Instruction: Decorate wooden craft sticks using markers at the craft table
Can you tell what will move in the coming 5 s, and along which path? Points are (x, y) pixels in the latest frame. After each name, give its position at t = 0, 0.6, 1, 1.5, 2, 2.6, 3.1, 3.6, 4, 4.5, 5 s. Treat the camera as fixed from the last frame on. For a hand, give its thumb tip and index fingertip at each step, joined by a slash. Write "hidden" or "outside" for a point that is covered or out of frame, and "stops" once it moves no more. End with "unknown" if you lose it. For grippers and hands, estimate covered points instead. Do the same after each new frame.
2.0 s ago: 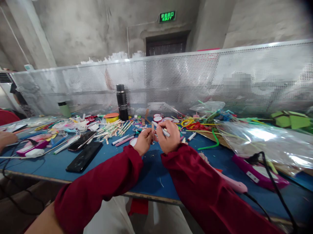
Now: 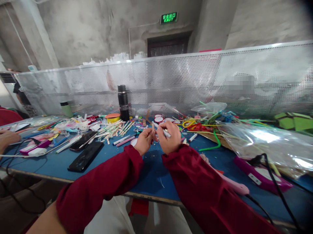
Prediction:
wooden craft stick: (153, 127) (153, 128) (153, 127) (153, 128) (149, 127) (145, 126) (145, 127) (145, 127) stops
white marker: (164, 131) (163, 131) (163, 131) (163, 131) (159, 132) (158, 128) stops
left hand: (157, 130)/(156, 136) (157, 130)/(156, 135) (157, 131)/(156, 135) (157, 130)/(154, 135) (154, 129)/(152, 134) (149, 128)/(149, 132) unknown
right hand: (160, 127)/(160, 130) (159, 127)/(159, 130) (159, 127)/(159, 130) (159, 127)/(159, 130) (155, 128)/(153, 126) (154, 125)/(153, 121) (153, 127)/(153, 125) (154, 128)/(154, 126) (154, 128)/(154, 128) stops

